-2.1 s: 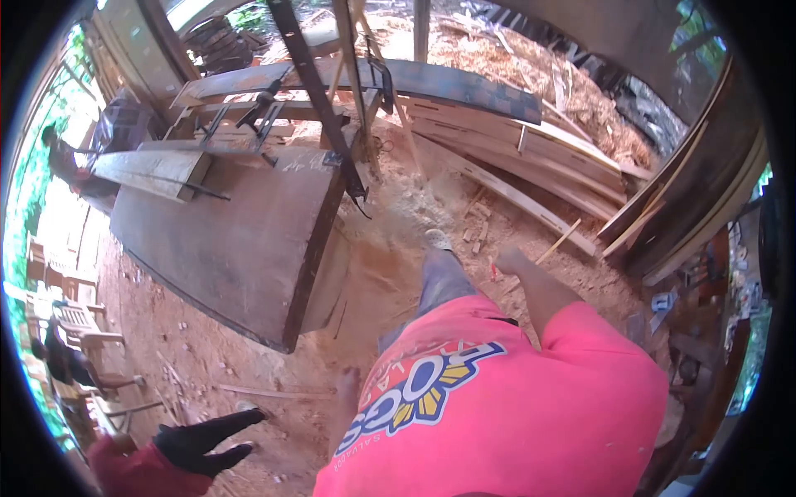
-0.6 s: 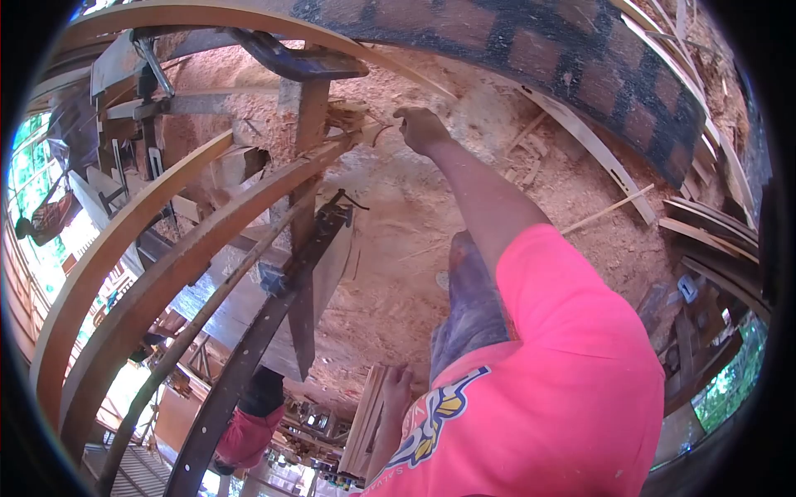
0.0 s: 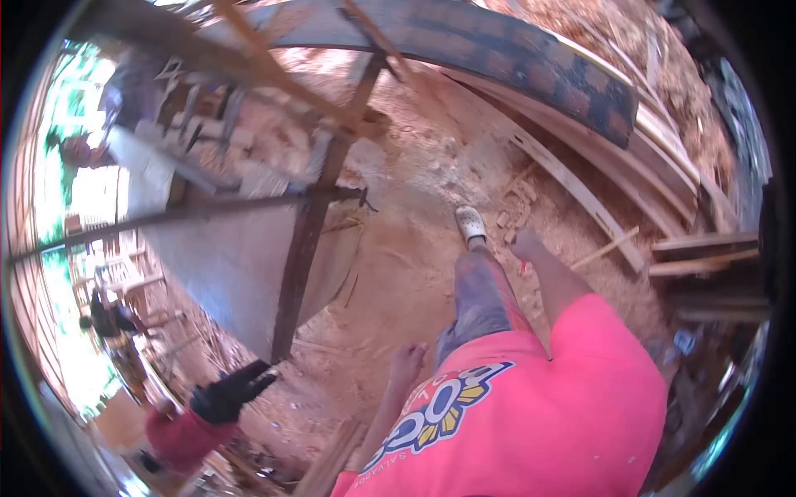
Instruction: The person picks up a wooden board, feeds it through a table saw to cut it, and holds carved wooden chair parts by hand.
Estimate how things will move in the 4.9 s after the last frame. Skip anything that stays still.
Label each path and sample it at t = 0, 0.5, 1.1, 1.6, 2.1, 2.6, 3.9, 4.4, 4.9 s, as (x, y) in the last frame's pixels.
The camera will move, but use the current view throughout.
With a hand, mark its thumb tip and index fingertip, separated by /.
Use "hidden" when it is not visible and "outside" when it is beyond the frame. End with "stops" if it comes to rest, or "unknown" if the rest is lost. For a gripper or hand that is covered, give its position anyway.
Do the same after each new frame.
long narrow pale wooden board: (152, 164) (152, 164) (152, 164) (176, 257) (174, 341) (197, 378) (185, 354) (181, 348) (214, 362)
left hand: (425, 347)/(423, 353) (395, 463)/(398, 452) outside (257, 471)/(261, 467) (325, 450)/(326, 446) (342, 446)/(343, 441) (336, 451)/(337, 448) (303, 437)/(305, 434) (264, 408)/(265, 404)
right hand: (509, 247)/(512, 247) (427, 370)/(428, 361) (340, 381)/(339, 370) (265, 326)/(261, 301) (321, 415)/(322, 403) (374, 439)/(381, 426) (376, 410)/(382, 402) (369, 403)/(381, 395) (365, 421)/(371, 416)

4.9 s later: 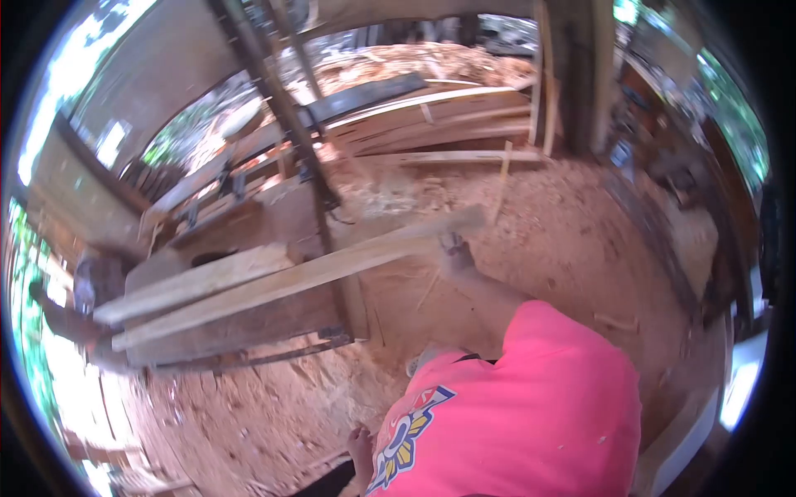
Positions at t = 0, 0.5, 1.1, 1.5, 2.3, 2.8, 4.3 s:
long narrow pale wooden board: (280, 283) (203, 261) stops
left hand: (365, 426)/(364, 424) (389, 433)/(388, 431) (371, 454)/(369, 453) (398, 441)/(396, 441) (421, 475)/(421, 473) (375, 478)/(377, 476) (257, 465)/(260, 464)
right hand: (444, 254)/(440, 237) (533, 411)/(536, 408) (416, 339)/(417, 333) (407, 352)/(409, 345) (392, 381)/(388, 373) (408, 391)/(407, 383) (242, 400)/(247, 396)

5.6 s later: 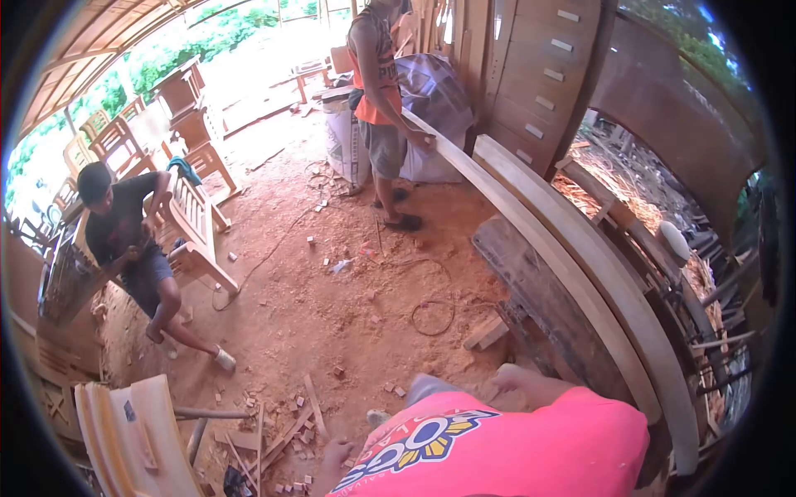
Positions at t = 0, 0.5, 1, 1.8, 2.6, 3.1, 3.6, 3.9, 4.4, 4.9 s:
left hand: (356, 443)/(352, 445) (312, 325)/(346, 330) (323, 249)/(324, 249) (258, 330)/(255, 332) (253, 334)/(252, 340) (275, 328)/(277, 331) (235, 366)/(237, 372) (239, 364)/(243, 370) (237, 328)/(242, 333) (259, 347)/(267, 353)
right hand: (493, 390)/(495, 389) (412, 347)/(414, 345) (344, 288)/(344, 289) (405, 357)/(411, 364) (353, 288)/(356, 290) (345, 255)/(350, 257) (279, 280)/(285, 281) (297, 271)/(303, 272) (259, 252)/(262, 253) (237, 276)/(239, 277)

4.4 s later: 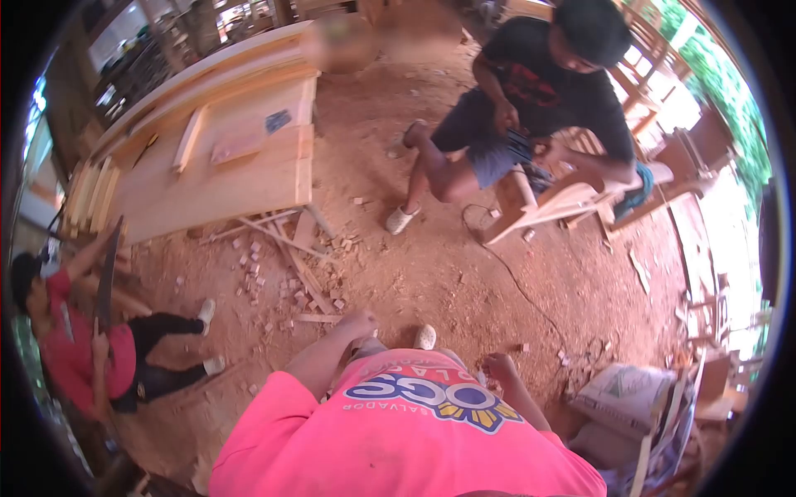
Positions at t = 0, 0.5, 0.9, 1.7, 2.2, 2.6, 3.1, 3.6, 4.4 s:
left hand: (377, 326)/(374, 325) (346, 353)/(343, 353) (312, 306)/(305, 291) (299, 196)/(285, 194) (294, 198)/(284, 189) (296, 194)/(288, 187) (302, 210)/(297, 195) (319, 369)/(321, 366) (305, 362)/(306, 366)
right hand: (484, 359)/(482, 362) (463, 316)/(463, 316) (443, 365)/(441, 364) (448, 392)/(448, 393) (463, 373)/(463, 374) (449, 396)/(451, 392) (448, 387)/(448, 385) (421, 318)/(423, 320) (420, 328)/(423, 327)

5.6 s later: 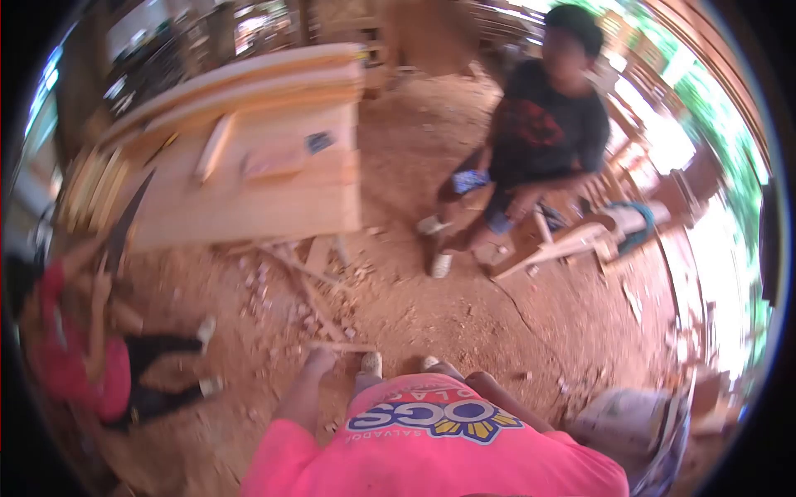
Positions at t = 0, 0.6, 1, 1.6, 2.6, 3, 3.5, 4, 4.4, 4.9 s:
left hand: (335, 356)/(333, 356) (400, 457)/(397, 457) (398, 484)/(396, 483) (260, 480)/(274, 469) unknown
right hand: (463, 382)/(465, 383) (439, 337)/(444, 340) (402, 385)/(406, 382) (335, 431)/(341, 429) (458, 428)/(459, 429) (397, 457)/(401, 460) (407, 435)/(409, 433) (422, 409)/(422, 410) (421, 394)/(423, 391) (461, 413)/(460, 417)

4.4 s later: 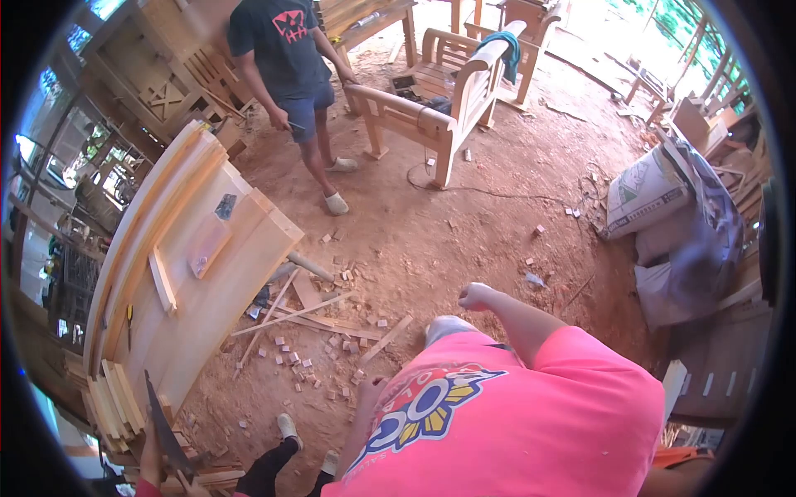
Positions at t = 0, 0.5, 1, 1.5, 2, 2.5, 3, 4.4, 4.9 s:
left hand: (385, 383)/(385, 383) (367, 263)/(380, 275) (414, 127)/(429, 143) (422, 110)/(433, 120) (424, 102)/(431, 121) (430, 99)/(436, 118) (440, 103)/(442, 122) (466, 122)/(450, 132) (463, 126)/(447, 132)
right hand: (461, 304)/(461, 302) (509, 292)/(511, 296) (567, 182)/(566, 188) (556, 129)/(558, 133) (494, 14)/(495, 22) (487, 22)/(490, 26) (476, 26)/(475, 22) (481, 38)/(480, 38) (481, 38)/(480, 38)

